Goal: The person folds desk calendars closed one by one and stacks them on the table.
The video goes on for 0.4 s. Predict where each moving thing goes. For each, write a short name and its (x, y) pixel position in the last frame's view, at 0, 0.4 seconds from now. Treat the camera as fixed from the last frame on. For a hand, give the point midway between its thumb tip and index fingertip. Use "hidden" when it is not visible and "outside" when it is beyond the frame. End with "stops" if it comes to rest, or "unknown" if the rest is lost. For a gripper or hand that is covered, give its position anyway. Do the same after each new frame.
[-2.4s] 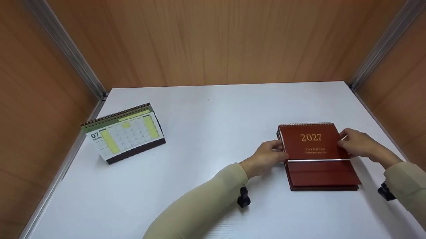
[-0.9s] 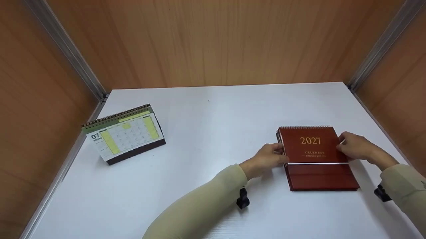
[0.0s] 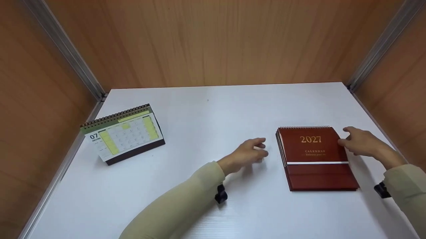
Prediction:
left hand: (264, 147) (236, 134)
right hand: (339, 136) (330, 124)

